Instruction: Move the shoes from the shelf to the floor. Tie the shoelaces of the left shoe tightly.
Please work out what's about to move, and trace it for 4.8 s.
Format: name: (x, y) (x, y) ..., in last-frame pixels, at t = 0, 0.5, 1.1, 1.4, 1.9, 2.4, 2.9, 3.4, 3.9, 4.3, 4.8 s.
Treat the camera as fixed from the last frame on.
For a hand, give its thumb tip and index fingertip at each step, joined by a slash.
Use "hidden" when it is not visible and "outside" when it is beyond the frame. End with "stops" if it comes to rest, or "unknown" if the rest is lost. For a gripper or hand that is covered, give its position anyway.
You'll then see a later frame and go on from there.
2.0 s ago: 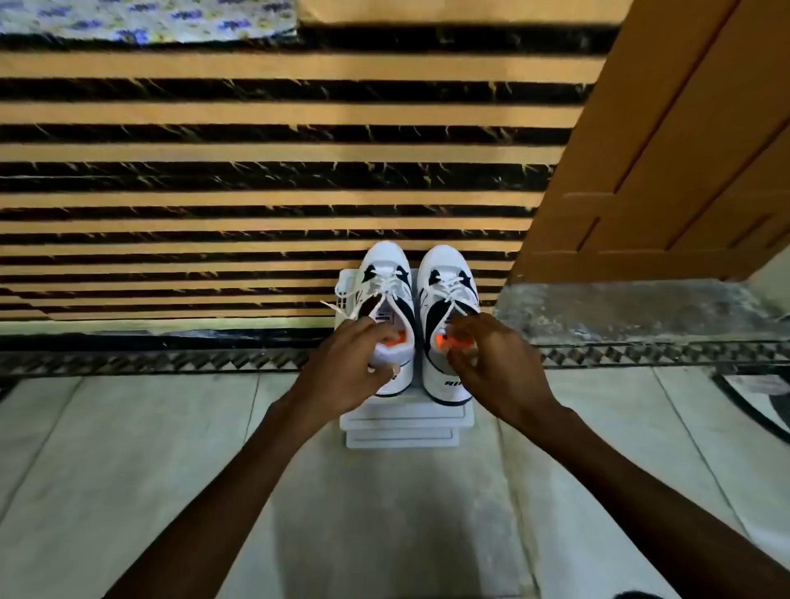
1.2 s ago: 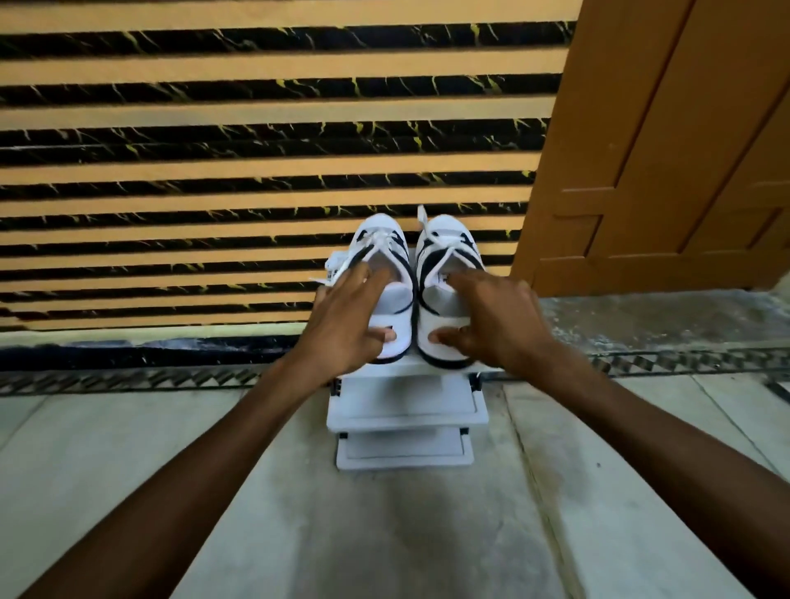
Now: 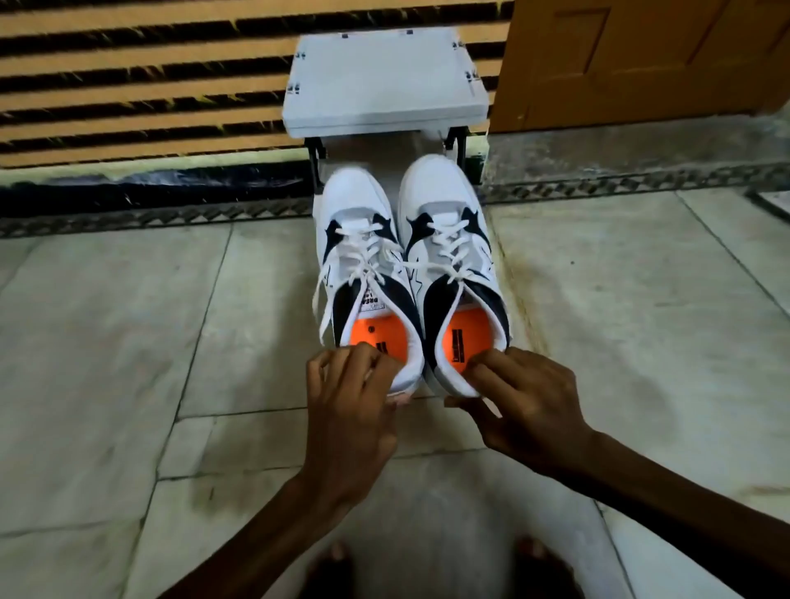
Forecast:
white and black sneaker (left foot): (368, 278) (385, 336) (388, 332) (385, 335) (386, 334) (388, 332) (388, 330) (379, 330) stops
white and black sneaker (right foot): (454, 272) (447, 334) (441, 330) stops
left hand: (390, 394)/(392, 372) (402, 414)/(406, 374) (377, 318)/(375, 325) (377, 320)/(369, 320) (385, 323)/(378, 309) (390, 316)/(388, 311) (380, 307)/(364, 311) (371, 285)/(368, 301) (353, 300)/(338, 301) (352, 297)/(352, 318) (361, 287)/(362, 278)
right hand: (450, 385)/(477, 382) (447, 411)/(452, 375) (438, 323)/(437, 328) (390, 303)/(395, 312) (375, 294)/(384, 300) (380, 276)/(386, 287) (419, 299)/(439, 301) (390, 324)/(391, 318) (403, 319)/(404, 311) (413, 320)/(409, 327) (395, 267)/(382, 271)

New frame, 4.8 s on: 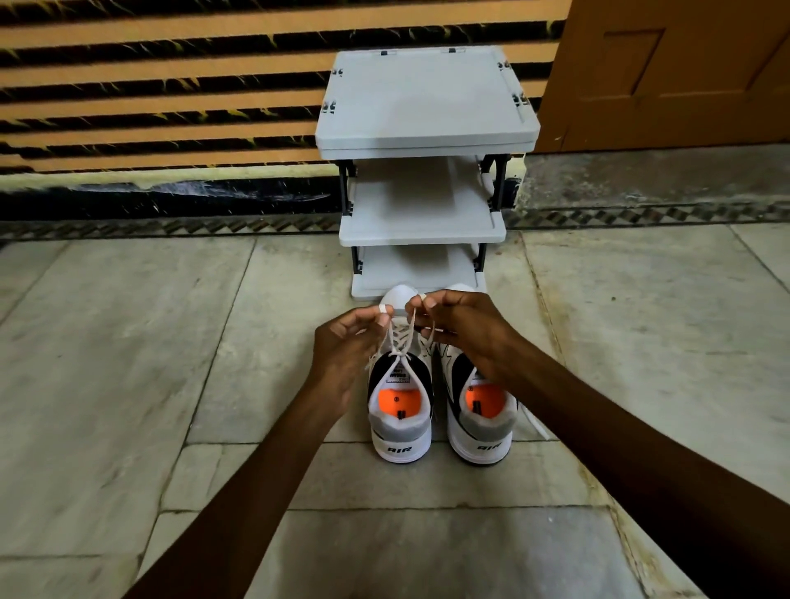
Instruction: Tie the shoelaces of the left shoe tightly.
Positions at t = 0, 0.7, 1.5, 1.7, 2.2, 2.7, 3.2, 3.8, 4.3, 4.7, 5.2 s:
left hand: (387, 321)/(389, 311) (399, 320)/(392, 294) (409, 330)/(418, 297) (404, 335)/(419, 300) (394, 341)/(409, 312) (392, 338)/(390, 308) (393, 336)/(403, 332) (369, 326)/(372, 328) (376, 326)/(363, 343) (370, 324)/(358, 332) (371, 324)/(354, 329)
right hand: (426, 303)/(411, 306) (410, 304)/(407, 302) (417, 328)/(410, 321) (410, 327)/(413, 319) (401, 332)/(414, 306) (408, 341)/(394, 314) (416, 344)/(410, 335) (428, 355)/(423, 347) (415, 305)/(414, 324) (411, 327)/(415, 352) (411, 335)/(422, 359)

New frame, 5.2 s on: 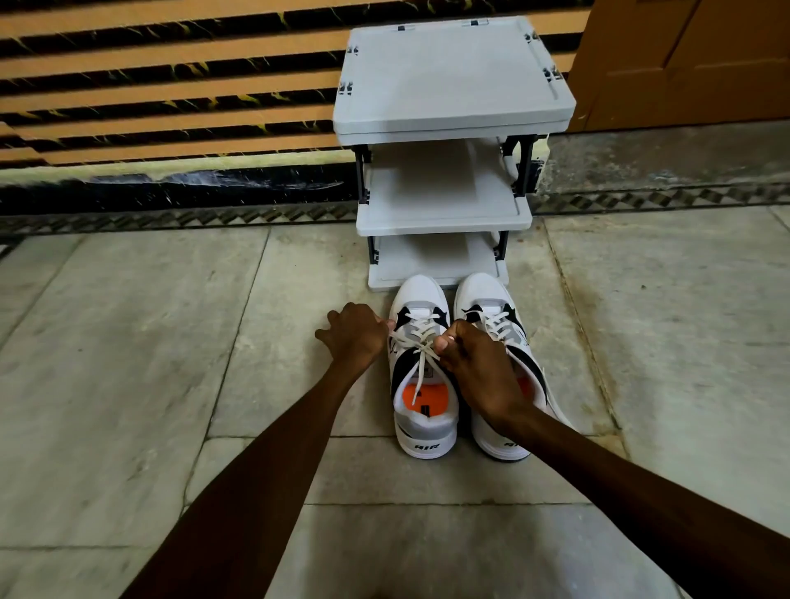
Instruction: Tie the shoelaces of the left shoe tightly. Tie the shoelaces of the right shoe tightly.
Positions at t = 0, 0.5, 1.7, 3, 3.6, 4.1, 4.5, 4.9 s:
white and black sneaker (right foot): (497, 363) (497, 363) (521, 369) (525, 369) (528, 370) (527, 369) (526, 370) (521, 371)
left hand: (391, 317)/(373, 322) (418, 310)/(418, 308) (464, 345)/(476, 316) (510, 317)/(509, 291) (520, 333)/(541, 299) (507, 329)/(523, 290) (498, 340)/(512, 299) (495, 318)/(508, 313)
right hand: (436, 330)/(448, 354) (485, 339)/(482, 343) (521, 348)/(540, 342) (518, 313)/(513, 314) (518, 331)/(517, 325) (504, 316)/(507, 314) (511, 336)/(526, 314) (520, 336)/(503, 304)

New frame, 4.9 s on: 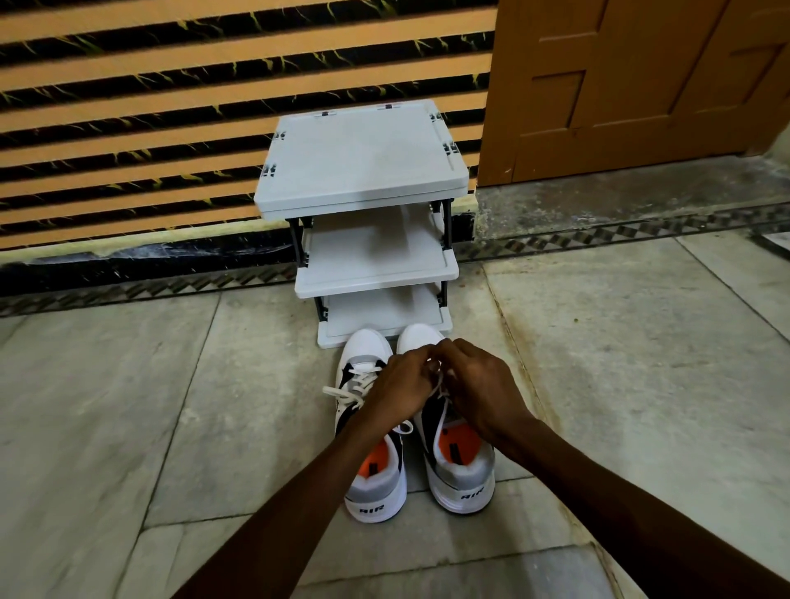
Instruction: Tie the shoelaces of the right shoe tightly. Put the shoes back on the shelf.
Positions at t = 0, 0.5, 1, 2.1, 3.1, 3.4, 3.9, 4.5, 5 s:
white and black sneaker (left foot): (358, 414) (358, 414) (358, 414) (358, 414) (358, 414) (361, 444) (339, 462) (281, 540) hidden
white and black sneaker (right foot): (449, 420) (452, 421) (450, 416) (451, 416) (443, 417) (434, 418) (431, 419) (450, 409) (406, 182)
left hand: (430, 367)/(444, 360) (430, 378)/(439, 373) (437, 372)/(420, 375) (427, 362)/(411, 339) (418, 363)/(410, 363) (394, 415)/(380, 409) (382, 493)/(386, 467) (376, 380)/(371, 371) (162, 125)/(114, 100)
right hand: (454, 383)/(434, 353) (453, 382)/(446, 373) (481, 391)/(482, 399) (457, 370)/(453, 398) (434, 436)/(447, 439) (441, 477)/(438, 464) (431, 484)/(429, 449) (437, 407)/(453, 374) (309, 169)/(427, 134)

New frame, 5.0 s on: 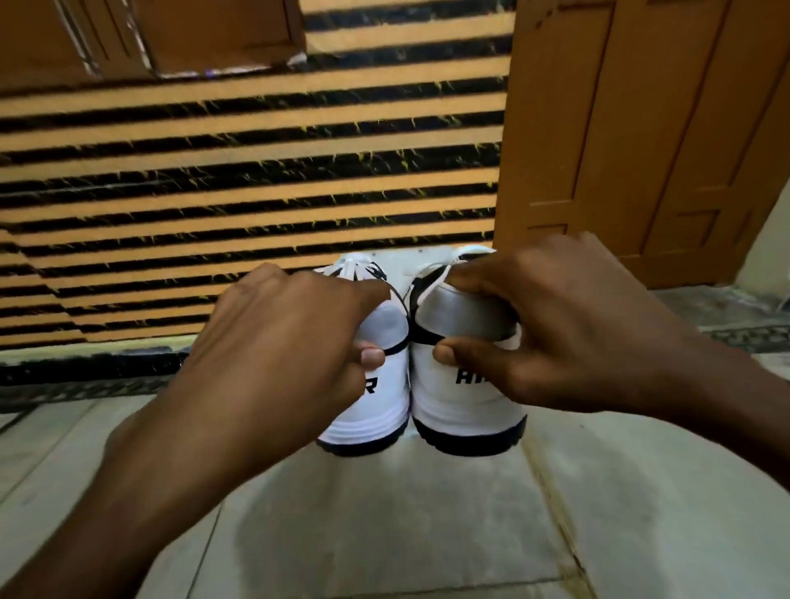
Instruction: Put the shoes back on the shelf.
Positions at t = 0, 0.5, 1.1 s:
white and black sneaker (left foot): (374, 352) (361, 259) (374, 255)
white and black sneaker (right foot): (463, 350) (424, 257) (422, 263)
left hand: (385, 331)/(369, 322) (377, 255)/(376, 252) (382, 262)/(386, 256)
right hand: (438, 351)/(471, 334) (408, 258)/(414, 235) (417, 266)/(416, 254)

